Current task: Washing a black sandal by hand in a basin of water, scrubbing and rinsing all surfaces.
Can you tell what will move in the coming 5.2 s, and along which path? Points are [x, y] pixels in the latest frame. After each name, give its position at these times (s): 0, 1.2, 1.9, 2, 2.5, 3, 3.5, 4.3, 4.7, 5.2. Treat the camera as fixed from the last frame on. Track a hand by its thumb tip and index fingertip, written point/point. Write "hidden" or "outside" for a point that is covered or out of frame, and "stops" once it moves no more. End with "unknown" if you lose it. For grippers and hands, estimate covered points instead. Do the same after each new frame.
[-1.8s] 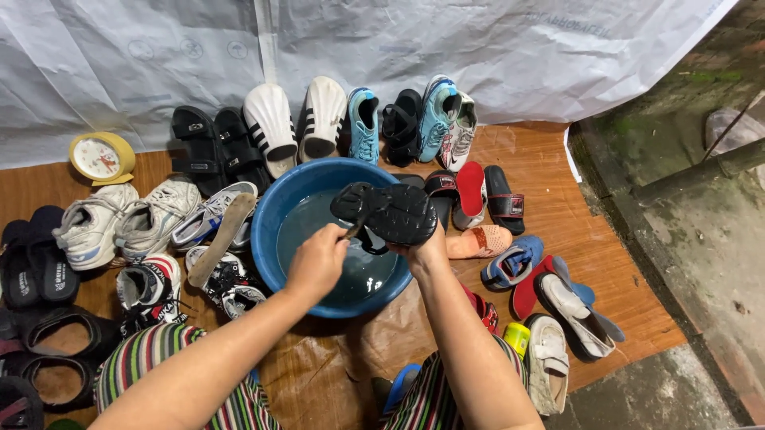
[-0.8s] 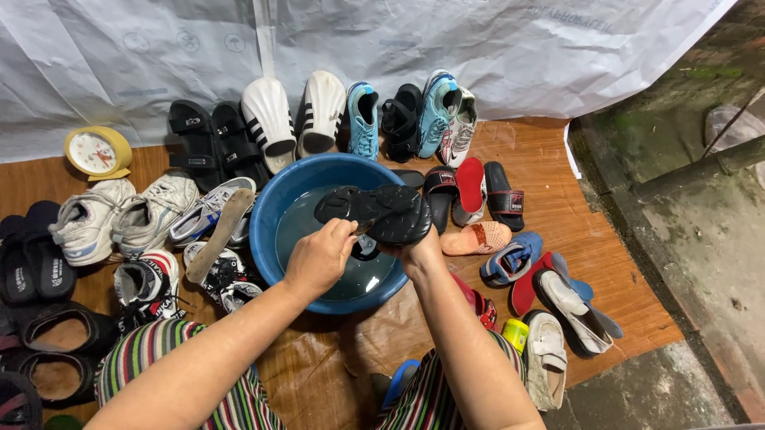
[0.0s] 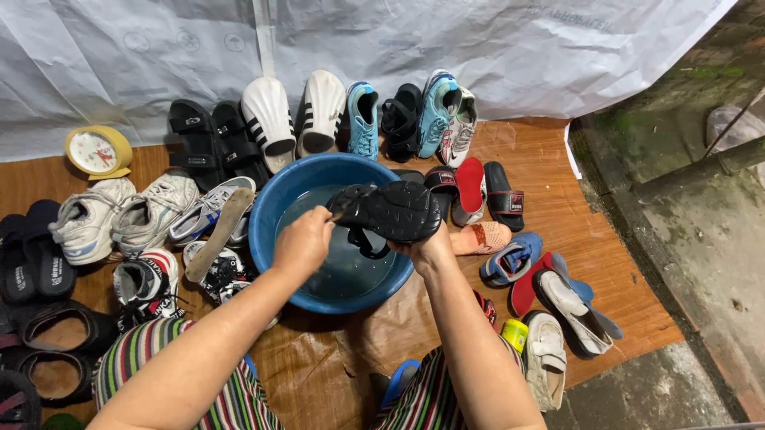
toothbrush: [339, 213] [358, 220] [367, 236] [369, 239] [354, 237] [366, 230] [336, 213] [334, 209] [326, 239] [326, 237]
left hand: [330, 226]/[327, 220] [346, 232]/[347, 225] [349, 246]/[347, 247] [349, 250]/[349, 249] [338, 246]/[334, 242] [346, 239]/[346, 236] [318, 220]/[321, 218] [322, 220]/[318, 219] [313, 249]/[311, 251] [309, 242]/[310, 249]
right hand: [401, 206]/[398, 213] [395, 208]/[389, 214] [401, 208]/[400, 212] [406, 207]/[405, 211] [419, 203]/[420, 207] [406, 203]/[405, 210] [411, 203]/[410, 208] [413, 200]/[410, 203] [425, 202]/[425, 201] [421, 197]/[419, 198]

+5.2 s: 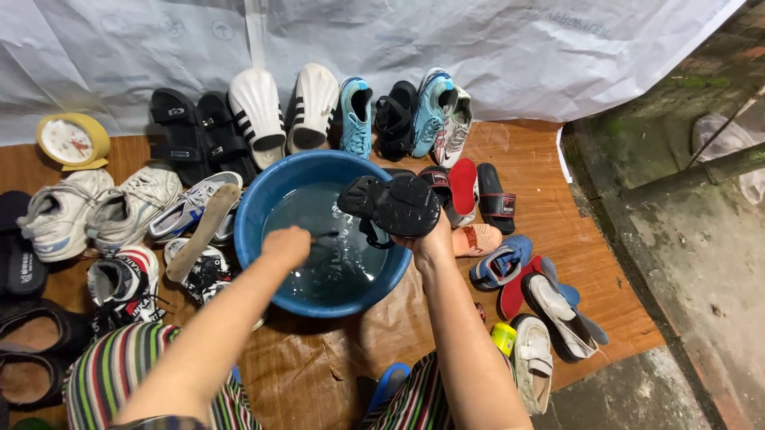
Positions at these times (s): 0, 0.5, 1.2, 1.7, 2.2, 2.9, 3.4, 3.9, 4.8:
black strapped sandal: [388, 204] [375, 214] [370, 214] [370, 212] [375, 210] [380, 211] [374, 210] [370, 218] [374, 220]
toothbrush: [316, 236] [348, 217] [362, 223] [366, 228] [366, 230] [325, 207] [361, 224] [333, 212] [355, 251]
left hand: [298, 241]/[299, 248] [328, 233]/[343, 212] [346, 237]/[354, 216] [349, 243]/[359, 220] [348, 243]/[358, 223] [306, 225]/[311, 207] [340, 234]/[355, 218] [319, 222]/[326, 208] [336, 262]/[344, 245]
right hand: [415, 199]/[412, 200] [395, 209]/[399, 206] [394, 206]/[390, 209] [395, 204]/[389, 209] [399, 203]/[391, 209] [403, 204]/[393, 212] [401, 203]/[392, 210] [395, 203]/[386, 210] [395, 205]/[387, 211]

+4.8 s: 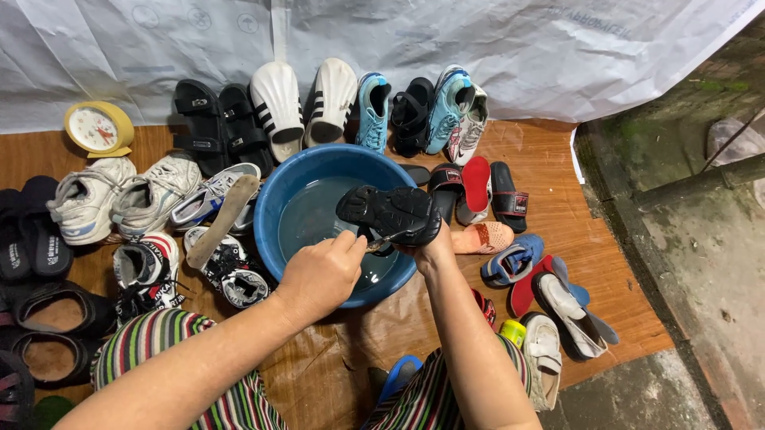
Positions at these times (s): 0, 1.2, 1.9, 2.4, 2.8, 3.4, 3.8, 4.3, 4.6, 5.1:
black strapped sandal: [390, 214] [390, 206] [392, 205] [403, 200] [404, 202] [409, 198] [408, 198] [410, 199] [400, 201] [402, 201]
toothbrush: [373, 244] [322, 185] [376, 228] [378, 234] [345, 211] [317, 225] [343, 267] [348, 214] [369, 230] [369, 223]
left hand: [354, 254]/[362, 238] [301, 196]/[311, 191] [360, 236]/[370, 221] [365, 247]/[374, 224] [337, 224]/[338, 206] [304, 227]/[297, 221] [328, 264]/[328, 269] [330, 226]/[336, 213] [351, 245]/[361, 220] [354, 237]/[361, 218]
right hand: [412, 199]/[404, 206] [418, 200]/[409, 206] [418, 198]/[407, 206] [435, 195]/[422, 205] [430, 193]/[418, 203] [439, 194]/[428, 202] [438, 196]/[429, 201] [432, 193]/[424, 200] stops

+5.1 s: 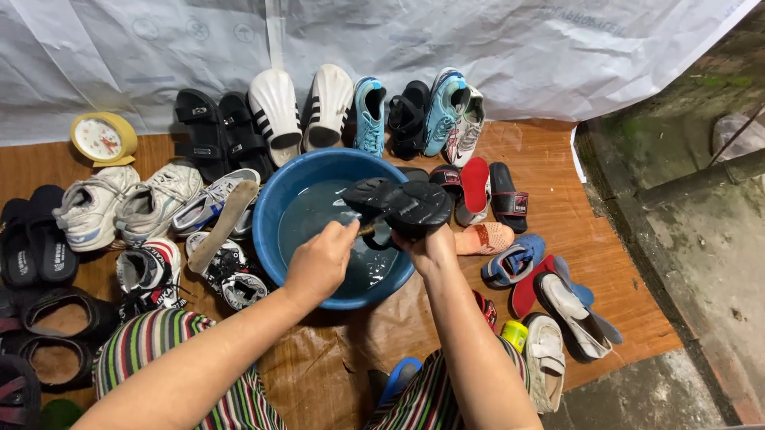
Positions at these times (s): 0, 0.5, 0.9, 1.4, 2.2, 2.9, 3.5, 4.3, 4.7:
toothbrush: [366, 227] [371, 234] [366, 229] [356, 223] [332, 209] [338, 202] [321, 199] [328, 205] [331, 206]
left hand: [351, 241]/[358, 222] [356, 247]/[365, 226] [354, 247]/[360, 224] [342, 240]/[349, 218] [321, 223]/[324, 204] [321, 221]/[324, 205] [307, 216]/[308, 204] [313, 224]/[313, 211] [319, 226]/[318, 214]
right hand: [422, 198]/[416, 206] [423, 202]/[414, 207] [434, 197]/[423, 204] [444, 194]/[431, 199] [439, 198]/[424, 204] [431, 201]/[420, 208] [431, 199]/[422, 205] [436, 196]/[426, 204] [441, 194]/[427, 201]

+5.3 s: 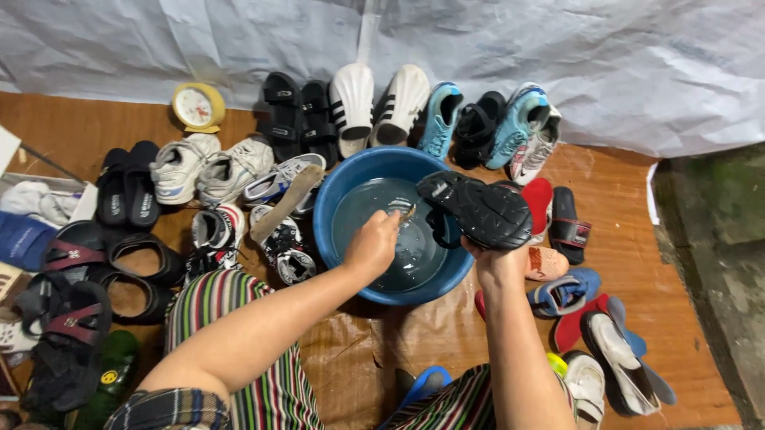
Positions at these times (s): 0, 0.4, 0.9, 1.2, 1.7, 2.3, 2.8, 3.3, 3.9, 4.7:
black strapped sandal: [476, 209] [476, 210] [481, 210] [475, 212] [472, 210] [475, 212] [469, 212] [459, 217] stops
toothbrush: [405, 215] [405, 214] [376, 224] [364, 255] [400, 209] [410, 227] [405, 224] [391, 221] [392, 218] [397, 217]
left hand: [394, 229]/[398, 215] [392, 226]/[395, 212] [361, 228]/[358, 219] [368, 271]/[366, 276] [388, 225]/[388, 218] [399, 242]/[401, 233] [395, 241]/[395, 233] [380, 236]/[381, 233] [381, 233]/[380, 230] [388, 235]/[388, 226]
right hand: [509, 207]/[492, 211] [510, 209]/[493, 214] [514, 210]/[498, 217] [508, 211]/[498, 217] [504, 210]/[494, 216] [501, 212]/[493, 218] [497, 214]/[492, 217] [486, 213]/[483, 220] [482, 213]/[478, 220] [473, 215]/[473, 220]

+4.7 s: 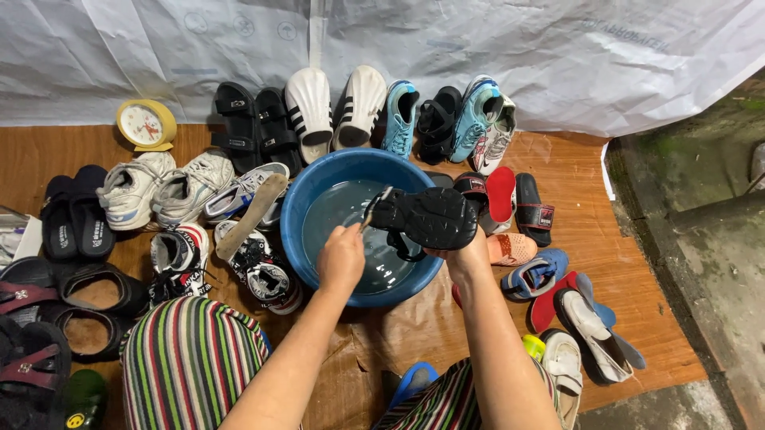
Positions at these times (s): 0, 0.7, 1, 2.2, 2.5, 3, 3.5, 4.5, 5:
black strapped sandal: [422, 215] [419, 232] [425, 233] [439, 206] [436, 208] [438, 207] [433, 209] [443, 203] [445, 203]
toothbrush: [367, 219] [369, 217] [369, 216] [367, 223] [380, 226] [372, 225] [361, 225] [373, 222] [393, 233]
left hand: [359, 237]/[359, 228] [360, 236]/[360, 229] [355, 235]/[357, 230] [363, 246]/[366, 240] [375, 245]/[378, 237] [366, 247]/[369, 239] [358, 245]/[357, 239] [370, 247]/[372, 241] [389, 257]/[391, 248]
right hand: [440, 210]/[441, 214] [444, 231]/[436, 203] [454, 234]/[441, 204] [455, 212]/[459, 204] [465, 203]/[455, 210] [466, 201]/[455, 207] [457, 202]/[446, 211] [474, 204]/[460, 208] [470, 206]/[459, 208]

